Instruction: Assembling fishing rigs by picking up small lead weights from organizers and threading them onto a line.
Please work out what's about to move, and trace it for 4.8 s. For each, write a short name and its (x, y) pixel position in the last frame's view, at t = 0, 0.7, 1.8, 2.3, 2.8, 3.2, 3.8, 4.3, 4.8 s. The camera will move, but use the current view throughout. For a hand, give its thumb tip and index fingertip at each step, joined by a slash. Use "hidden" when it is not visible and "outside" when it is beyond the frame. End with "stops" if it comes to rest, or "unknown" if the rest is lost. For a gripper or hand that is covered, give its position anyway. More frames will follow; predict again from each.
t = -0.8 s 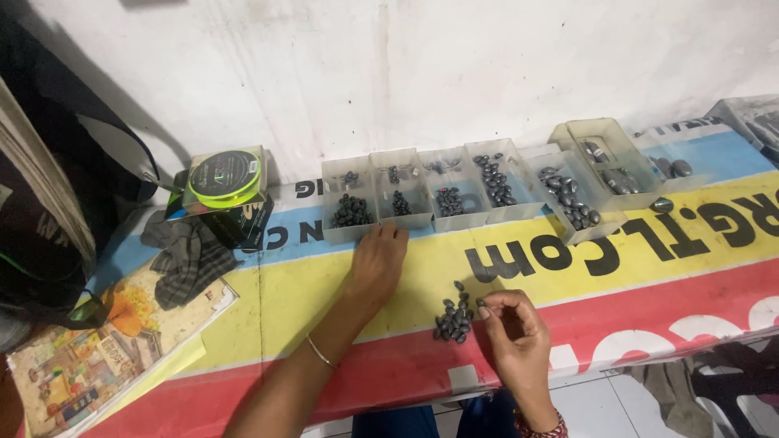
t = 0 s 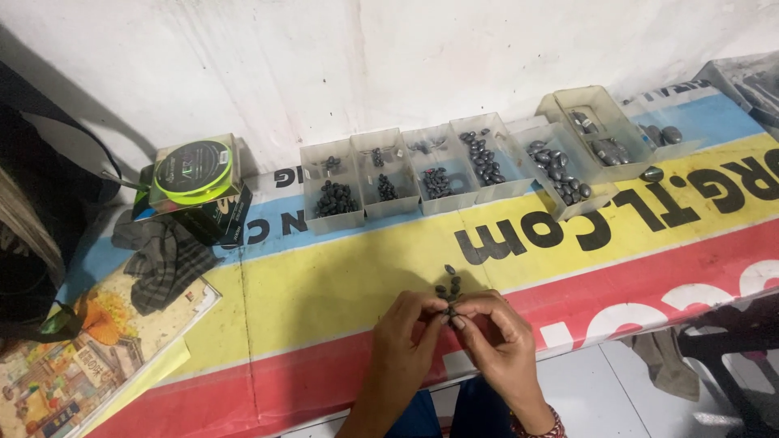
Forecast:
small oval lead weight: hidden hidden hidden (444, 299) (437, 314) (439, 320) (415, 266) hidden hidden
left hand: (444, 315)/(443, 310) (439, 332)/(438, 322) (429, 323)/(427, 316) (426, 324)/(428, 319) (427, 324)/(427, 318) (428, 326)/(426, 320) (420, 324)/(422, 318) (421, 323)/(424, 316) (429, 323)/(427, 315)
right hand: (455, 318)/(455, 310) (406, 244)/(399, 241) (449, 271)/(450, 273) (454, 300)/(445, 297) (446, 318)/(441, 309) (447, 326)/(445, 314) (422, 268)/(415, 266) (370, 199)/(358, 201) (466, 285)/(452, 277)

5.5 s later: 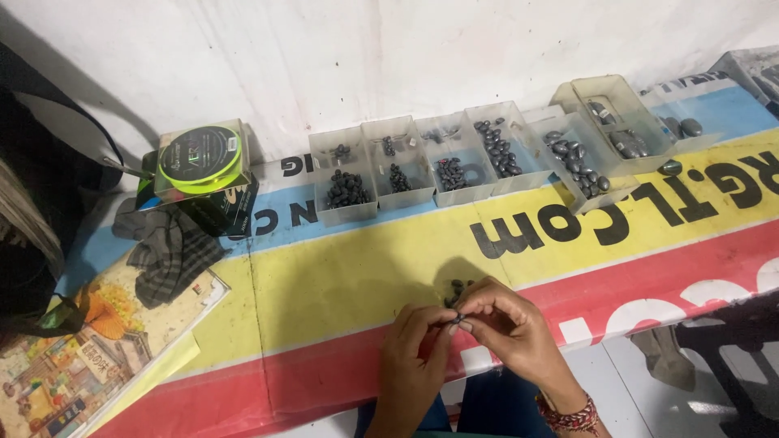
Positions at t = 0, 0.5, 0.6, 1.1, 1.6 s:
small oval lead weight: (459, 318) (456, 319) (455, 317) (360, 177) hidden
left hand: (452, 324)/(453, 316) (450, 325)/(450, 322) (450, 326)/(449, 324) (451, 325)/(448, 320) (438, 321)/(437, 313)
right hand: (462, 324)/(459, 313) (460, 325)/(460, 318) (462, 320)/(460, 311) (371, 176)/(362, 178) (453, 268)/(446, 266)

